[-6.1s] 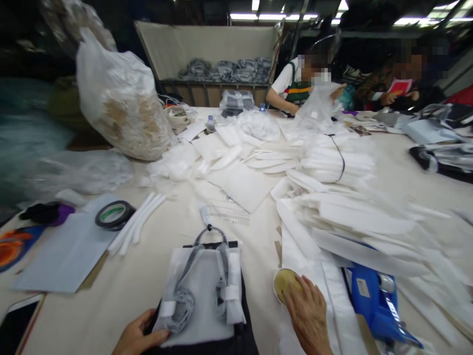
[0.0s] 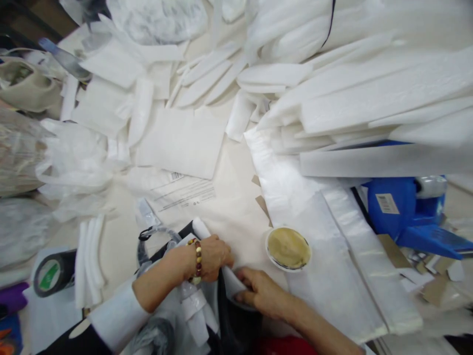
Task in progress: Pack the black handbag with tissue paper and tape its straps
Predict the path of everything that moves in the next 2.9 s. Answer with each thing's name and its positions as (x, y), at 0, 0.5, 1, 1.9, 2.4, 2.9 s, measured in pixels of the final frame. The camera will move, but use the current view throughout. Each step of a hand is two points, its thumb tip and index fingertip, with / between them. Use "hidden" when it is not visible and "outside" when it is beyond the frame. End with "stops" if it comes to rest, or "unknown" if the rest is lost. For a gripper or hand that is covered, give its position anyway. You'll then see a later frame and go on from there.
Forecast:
black handbag with wrapped straps: (188, 311) (182, 312) (167, 330) (171, 329) (162, 316) (167, 320)
white foam padding strip: (229, 280) (228, 287) (224, 293) (226, 289) (207, 265) (213, 270)
left hand: (212, 271)/(225, 274) (211, 270)/(219, 272) (213, 268)/(218, 270) (117, 320)/(143, 305) unknown
right hand: (241, 301)/(237, 291) (241, 308)/(242, 302) (233, 319)/(238, 313) (207, 263)/(205, 254) (202, 255)/(202, 254) (227, 304)/(225, 298)

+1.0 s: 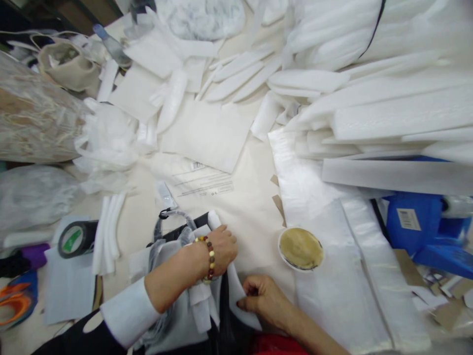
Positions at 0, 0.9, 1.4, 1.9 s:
black handbag with wrapped straps: (185, 301) (181, 304) (176, 291) (179, 295)
white foam padding strip: (234, 280) (235, 277) (219, 252) (225, 258)
left hand: (226, 255)/(230, 258) (132, 288)/(153, 280) unknown
right hand: (240, 305)/(245, 301) (221, 249)/(218, 242) (216, 242)/(215, 241) (236, 291)/(234, 285)

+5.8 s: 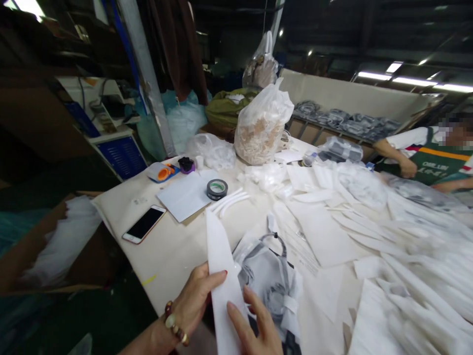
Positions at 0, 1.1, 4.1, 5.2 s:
black handbag with wrapped straps: (270, 294) (232, 263) (262, 281) (261, 290)
white foam padding strip: (225, 286) (212, 252) (232, 270) (236, 277)
left hand: (227, 268)/(229, 271) (210, 254)/(204, 254) (234, 259)/(239, 252) (247, 255)/(252, 258)

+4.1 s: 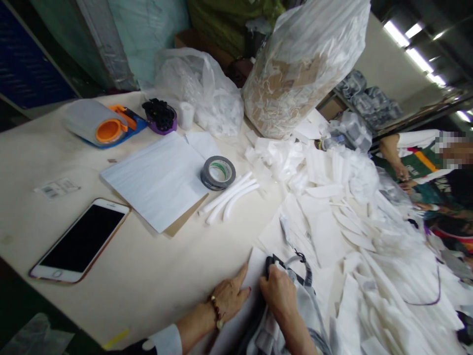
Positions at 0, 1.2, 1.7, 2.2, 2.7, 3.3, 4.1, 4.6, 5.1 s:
black handbag with wrapped straps: (285, 320) (285, 333) (280, 344) (282, 346) (289, 349) (300, 342) (291, 340) (292, 344) (304, 349)
white foam padding strip: (244, 301) (249, 312) (245, 312) (251, 305) (251, 305) (257, 303) (256, 302) (258, 296) (271, 293)
left hand: (247, 288)/(247, 267) (261, 280)/(264, 278) unknown
right hand: (270, 277)/(268, 278) (275, 281)/(273, 284) (268, 279)/(268, 267) (269, 282)/(259, 262) stops

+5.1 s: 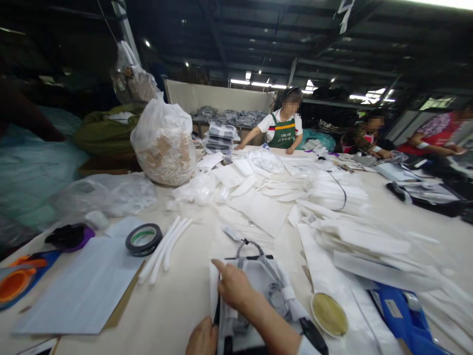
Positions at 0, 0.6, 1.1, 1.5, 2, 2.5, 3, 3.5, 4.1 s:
black handbag with wrapped straps: (259, 308) (253, 320) (256, 316) (258, 312) (259, 315) (256, 312) (257, 317) (254, 315) (257, 313)
left hand: (210, 324)/(216, 333) (213, 321)/(203, 334) (218, 322)/(208, 336) (218, 323)/(209, 342) outside/(210, 339) outside/(211, 339) outside/(213, 336) outside/(213, 335) outside/(212, 335)
right hand: (229, 279)/(219, 261) (303, 332)/(295, 328) (295, 327)/(291, 334) (296, 323)/(285, 323) (296, 325)/(295, 322) (322, 349)/(290, 317) (311, 345)/(302, 327) (325, 351)/(303, 335) (305, 332)/(297, 328)

